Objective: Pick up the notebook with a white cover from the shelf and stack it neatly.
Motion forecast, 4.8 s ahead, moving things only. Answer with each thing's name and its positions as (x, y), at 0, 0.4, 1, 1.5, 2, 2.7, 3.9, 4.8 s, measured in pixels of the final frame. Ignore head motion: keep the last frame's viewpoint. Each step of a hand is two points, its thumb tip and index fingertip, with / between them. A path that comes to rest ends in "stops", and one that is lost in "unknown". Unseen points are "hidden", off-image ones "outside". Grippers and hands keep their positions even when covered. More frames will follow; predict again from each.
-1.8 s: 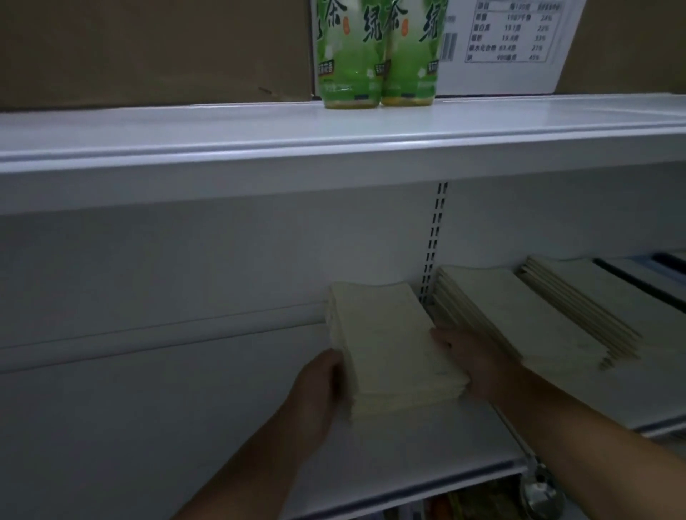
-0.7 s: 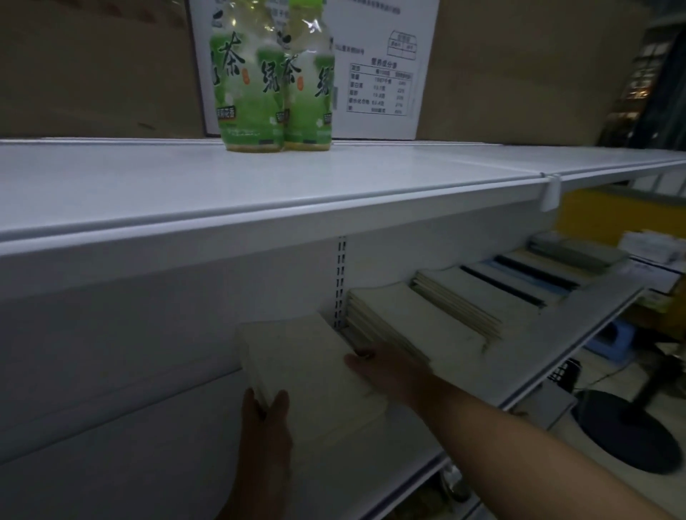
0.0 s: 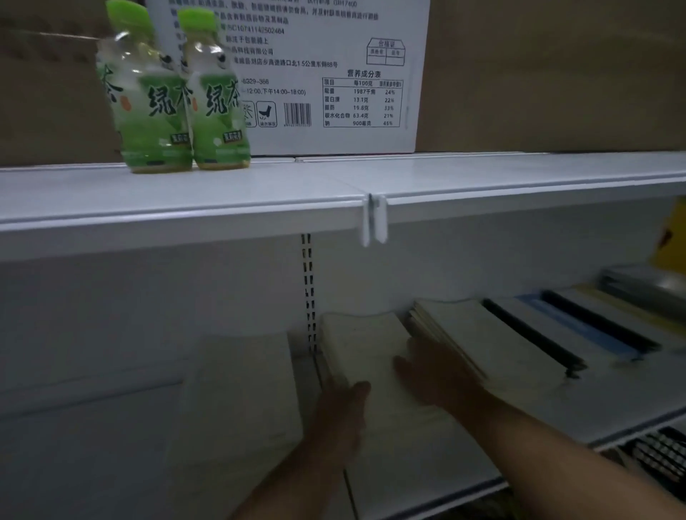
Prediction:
stack of plain cream notebooks: (377, 373) (383, 368) (394, 374) (399, 369) (396, 370) (400, 375) (372, 369) (374, 372)
left hand: (379, 377)/(370, 389) (367, 342)/(368, 356) (384, 387)/(362, 352) (400, 378)/(352, 343) (364, 369)/(321, 337) (355, 377)/(337, 339) (374, 450)/(332, 375) (378, 417)/(336, 375)
right hand: (395, 354)/(410, 340) (395, 352)/(409, 336) (404, 331)/(397, 334) (422, 370)/(429, 344) (417, 367)/(422, 355) (431, 378)/(422, 359) (377, 327)/(385, 342) (415, 361)/(403, 352)

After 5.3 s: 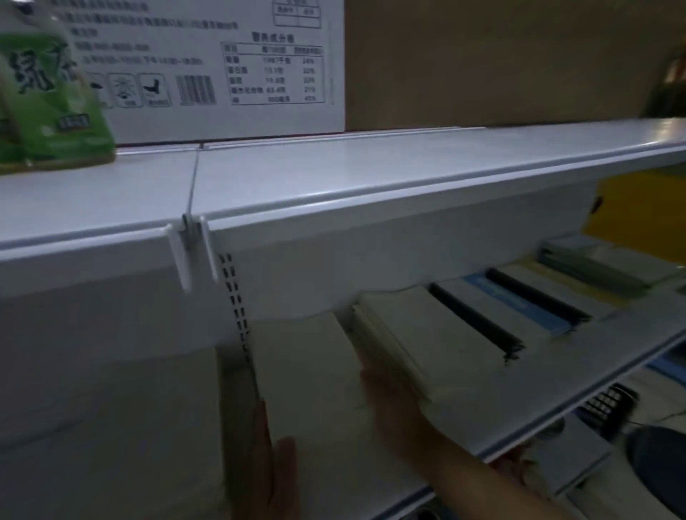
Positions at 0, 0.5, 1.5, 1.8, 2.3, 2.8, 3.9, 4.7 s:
stack of ink-marked cream notebooks: (427, 341) (427, 341) (453, 326) (451, 325) (505, 317) (486, 322) (458, 313) (431, 335)

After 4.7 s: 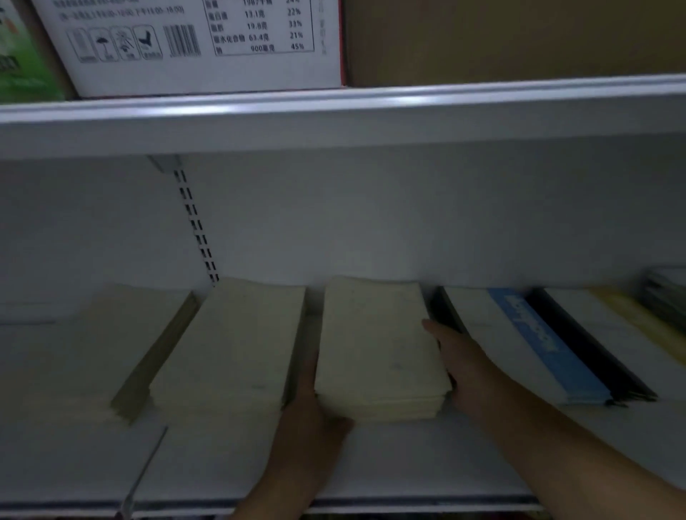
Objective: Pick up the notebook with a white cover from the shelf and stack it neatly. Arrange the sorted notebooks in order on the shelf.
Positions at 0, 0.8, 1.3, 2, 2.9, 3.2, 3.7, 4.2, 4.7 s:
stack of ink-marked cream notebooks: (379, 343) (375, 345) (372, 343) (363, 345) stops
stack of blue-striped white notebooks: (514, 343) (514, 343) (514, 343) (514, 343) (520, 342) (554, 328) (541, 323) (546, 326) (522, 321)
left hand: (350, 412)/(320, 342) (378, 410)/(316, 342) (330, 370)/(322, 338) (504, 363)/(495, 330) (508, 309)/(484, 324) (535, 307)/(491, 285) (482, 296)/(468, 284) (483, 289)/(473, 267) (530, 288)/(446, 251)
right hand: (412, 319)/(406, 336) (418, 356)/(421, 328) (412, 361)/(410, 334) (515, 333)/(511, 306) (518, 338)/(527, 306) (540, 280)/(537, 277) (549, 308)/(560, 293) (548, 326)/(554, 312) (525, 288)/(519, 305)

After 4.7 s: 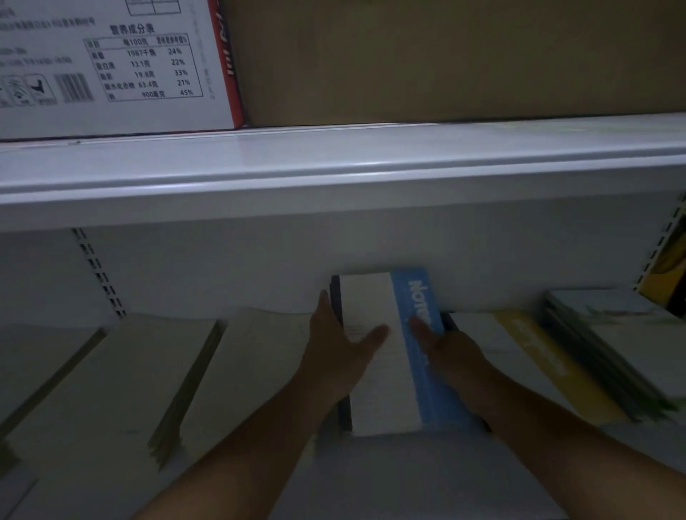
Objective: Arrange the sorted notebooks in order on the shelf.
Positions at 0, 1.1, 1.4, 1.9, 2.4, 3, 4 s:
stack of blue-striped white notebooks: (394, 352) (405, 373) stops
stack of yellow-striped white notebooks: (531, 367) (531, 367) (517, 370) (522, 357) (564, 344) (590, 363) (578, 364)
left hand: (395, 320)/(333, 283) (443, 417)/(421, 336) (518, 362)/(485, 335) (527, 325)/(494, 334) (542, 356)/(508, 313) (597, 362)/(509, 301) (560, 350)/(488, 322)
right hand: (410, 316)/(414, 333) (501, 327)/(491, 316) (521, 347)/(539, 333) (535, 344)/(550, 329) (589, 323)/(595, 324) (665, 350)/(620, 332) (618, 349)/(612, 344)

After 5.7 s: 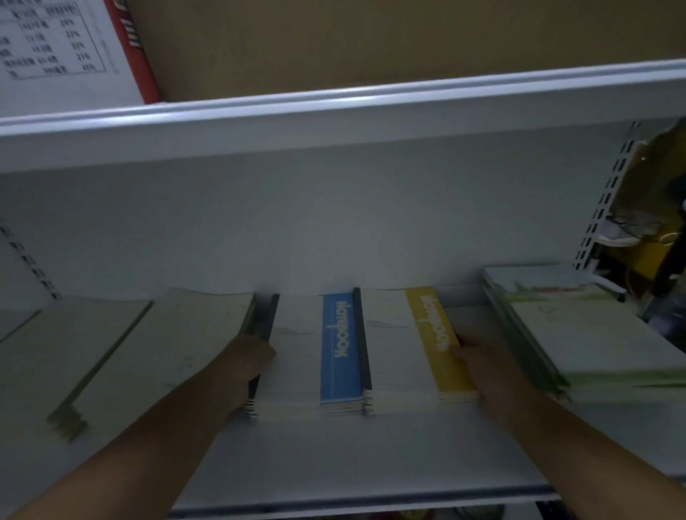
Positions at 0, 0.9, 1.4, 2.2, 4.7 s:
stack of landscape-cover notebooks: (584, 330) (584, 330) (584, 330) (611, 326) hidden

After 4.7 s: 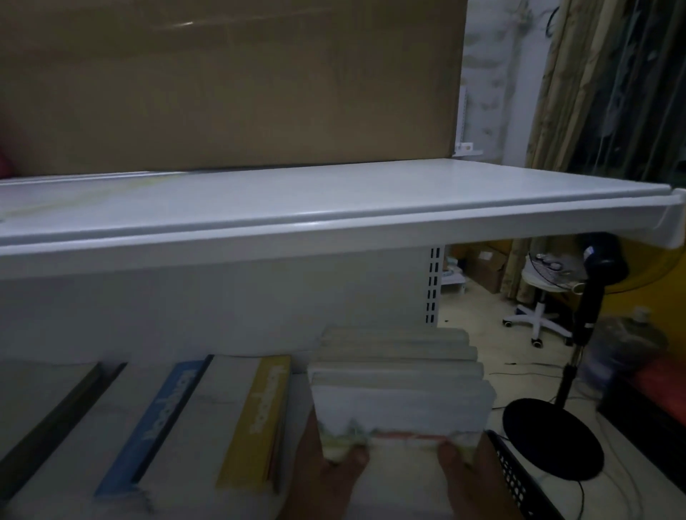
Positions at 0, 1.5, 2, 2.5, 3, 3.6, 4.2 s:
stack of blue-striped white notebooks: (113, 429) (113, 429) (113, 429) (113, 429) (127, 434) (125, 433) (97, 428)
stack of yellow-striped white notebooks: (220, 420) (220, 420) (220, 420) (220, 420) (232, 420) (234, 423) (217, 423)

